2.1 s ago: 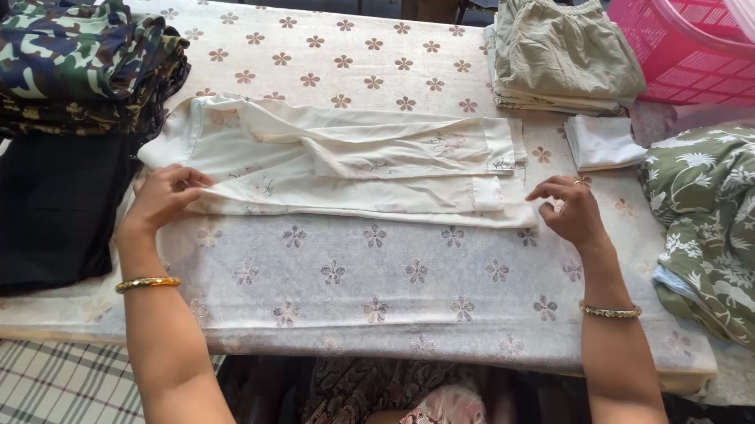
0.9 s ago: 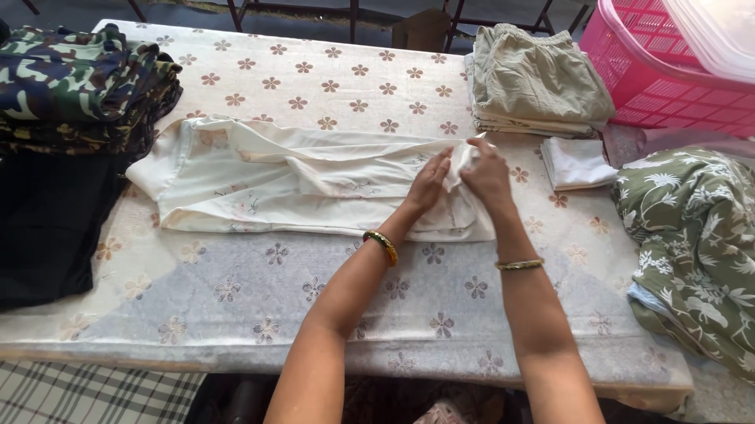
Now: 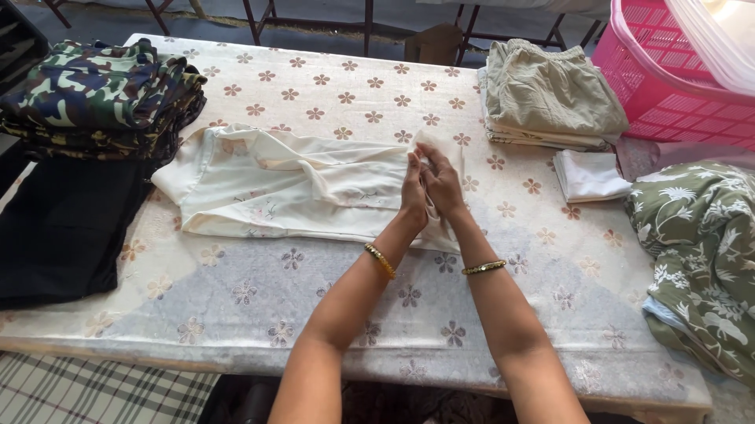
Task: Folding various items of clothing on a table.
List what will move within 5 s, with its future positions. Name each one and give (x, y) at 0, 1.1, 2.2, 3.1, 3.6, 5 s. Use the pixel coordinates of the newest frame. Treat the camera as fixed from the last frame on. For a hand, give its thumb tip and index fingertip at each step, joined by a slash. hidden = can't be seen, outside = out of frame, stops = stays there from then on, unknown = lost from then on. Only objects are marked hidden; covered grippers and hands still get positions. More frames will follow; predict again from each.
left hand: (411, 155)/(424, 150) (422, 209)/(417, 205) (400, 194)/(389, 196) (394, 180)/(389, 159) (373, 166)/(375, 146) (394, 174)/(391, 170)
right hand: (420, 160)/(417, 144) (446, 191)/(433, 160) (416, 186)/(417, 182) (401, 201)/(399, 175) (399, 189)/(399, 177) (395, 194)/(391, 185)

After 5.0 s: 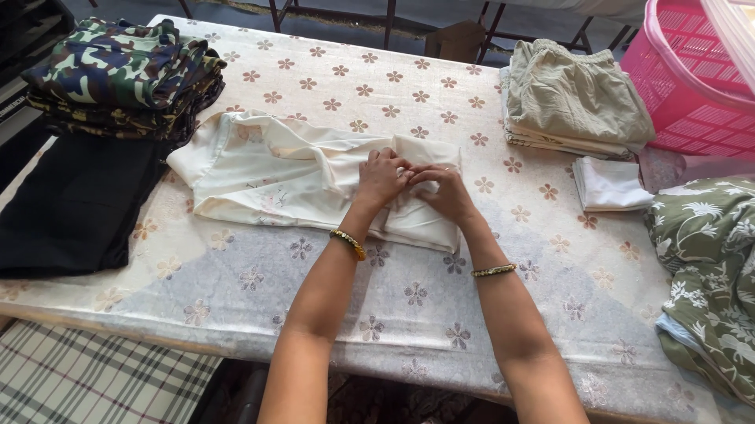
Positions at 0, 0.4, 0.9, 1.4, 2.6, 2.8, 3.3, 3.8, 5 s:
white floral shirt: (319, 177) (316, 174) (320, 173) (484, 224) (452, 222) (454, 227) (440, 225) (433, 220) (473, 216)
left hand: (412, 171)/(409, 167) (399, 171)/(413, 168) (413, 168)/(412, 168) (497, 227)/(493, 196) (424, 177)/(426, 160) (407, 189)/(403, 162) (400, 280)/(387, 229) (407, 249)/(385, 197) (425, 192)/(437, 195)
right hand: (412, 192)/(409, 183) (436, 182)/(455, 156) (432, 186)/(430, 158) (604, 228)/(598, 196) (443, 207)/(432, 180) (424, 216)/(415, 184) (414, 188)/(414, 155) (430, 170)/(432, 159) (555, 218)/(551, 208)

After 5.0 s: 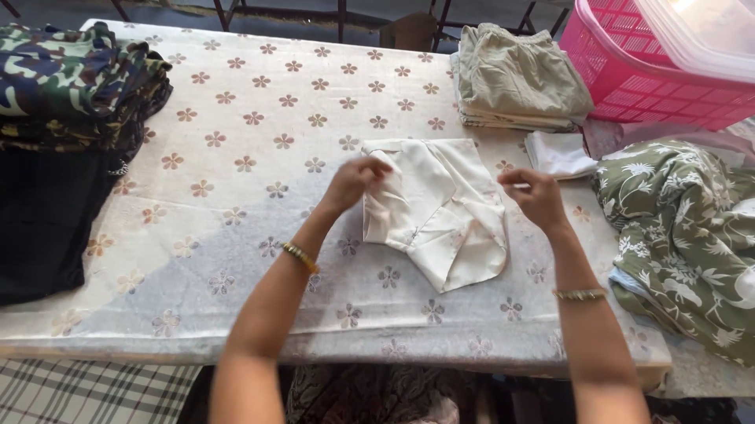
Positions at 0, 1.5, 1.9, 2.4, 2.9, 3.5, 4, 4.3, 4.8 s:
white floral shirt: (434, 206) (434, 206) (427, 179) (425, 184) (425, 184) (425, 184) (427, 185) (435, 185) (430, 178)
left hand: (381, 176)/(394, 177) (393, 186)/(395, 167) (419, 196)/(430, 183) (390, 299)/(408, 246) (272, 401)/(295, 325) (351, 174)/(357, 162) (385, 178)/(408, 166) (429, 197)/(437, 155) (424, 174)/(425, 170)
right hand: (505, 188)/(501, 179) (469, 171)/(488, 138) (479, 185)/(477, 155) (463, 287)/(450, 242) (405, 386)/(377, 324) outside (330, 234)/(318, 228) (389, 211)/(369, 187) (294, 374)/(247, 330)

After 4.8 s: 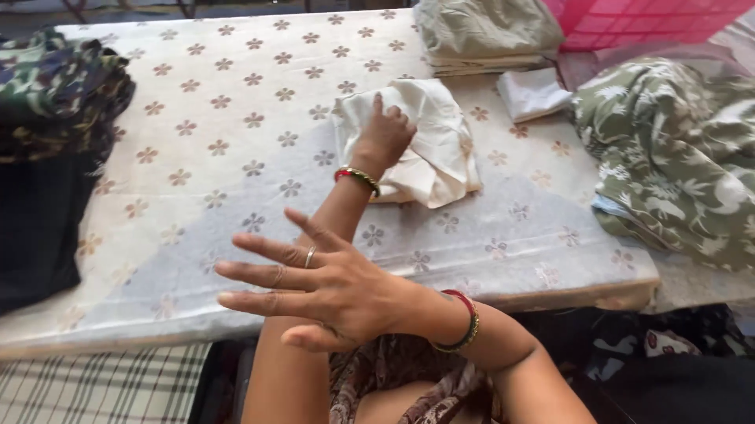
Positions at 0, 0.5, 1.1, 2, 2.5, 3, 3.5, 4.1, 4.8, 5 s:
white floral shirt: (407, 141) (412, 140) (408, 139) (403, 136) (385, 117) (382, 137) (333, 190) (336, 177) (326, 167) (330, 168)
left hand: (401, 138)/(402, 134) (374, 141)/(375, 116) (395, 158)/(403, 161) (376, 91)/(388, 88) (333, 40)/(339, 38) (252, 75)/(263, 69) (190, 156)/(157, 134) (271, 166)/(261, 140) (206, 120)/(207, 116) (203, 105)/(203, 104)
right hand: (277, 327)/(228, 293) (395, 200)/(400, 214) (504, 106)/(498, 108) (453, 140)/(465, 114) (442, 177)/(445, 128) (526, 90)/(511, 84) (409, 126)/(402, 106) (473, 122)/(482, 101) (397, 140)/(400, 98) (394, 136)/(394, 97)

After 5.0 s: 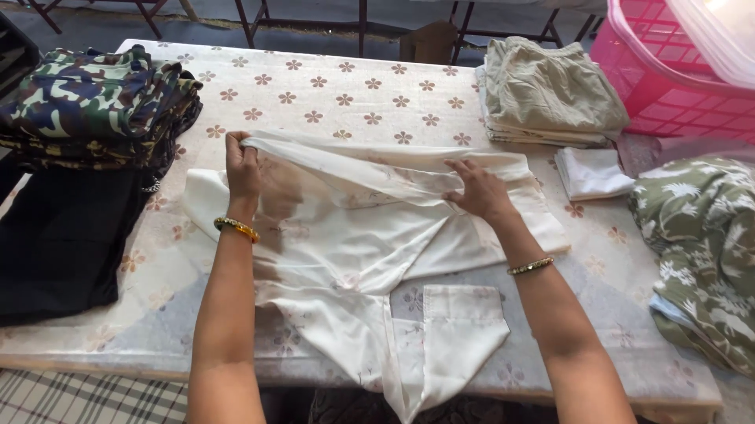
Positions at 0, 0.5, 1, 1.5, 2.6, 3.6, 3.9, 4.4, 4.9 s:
white floral shirt: (372, 224) (343, 186) (338, 164) (350, 161) (349, 185) (349, 209) (348, 210) (349, 216) (356, 216)
left hand: (254, 144)/(254, 142) (237, 104)/(238, 107) (276, 124)/(254, 83) (277, 127)/(260, 92) (259, 263)/(258, 258) (230, 262)/(207, 228) (207, 266)/(194, 235) (210, 284)/(204, 252) (215, 298)/(211, 263)
right hand: (441, 197)/(447, 158) (456, 112)/(455, 111) (448, 162)/(448, 148) (462, 85)/(461, 59) (505, 234)/(504, 219) (518, 271)/(517, 238) (521, 273)/(522, 238) (527, 301)/(528, 292) (532, 327)/(527, 306)

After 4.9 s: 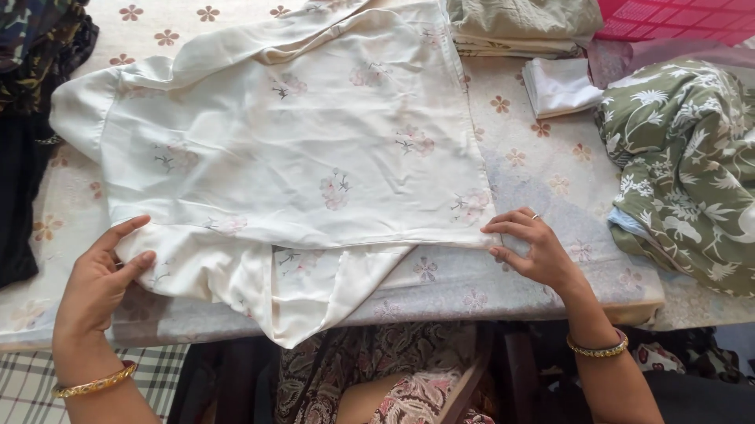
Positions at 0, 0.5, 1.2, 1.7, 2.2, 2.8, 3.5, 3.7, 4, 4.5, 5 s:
white floral shirt: (293, 153) (290, 151) (288, 169) (292, 182) (297, 194) (289, 188) (311, 147) (311, 147) (308, 142) (309, 129) (300, 126)
left hand: (157, 258)/(146, 221) (146, 251)/(136, 221) (121, 261)/(115, 238) (138, 270)/(124, 252) (213, 263)/(212, 225) (236, 318)/(238, 311) (217, 131)/(208, 99) (214, 207)/(198, 142) (205, 172)/(199, 164) (163, 130)/(160, 133) (160, 154)/(152, 144)
right hand: (489, 253)/(484, 233) (493, 241)/(493, 233) (494, 256)/(497, 256) (491, 265)/(489, 264) (491, 272)/(476, 253) (390, 298)/(367, 274) (395, 100)/(394, 84) (451, 257)/(437, 223) (469, 258)/(473, 250) (465, 128)/(470, 112) (465, 140)/(465, 120)

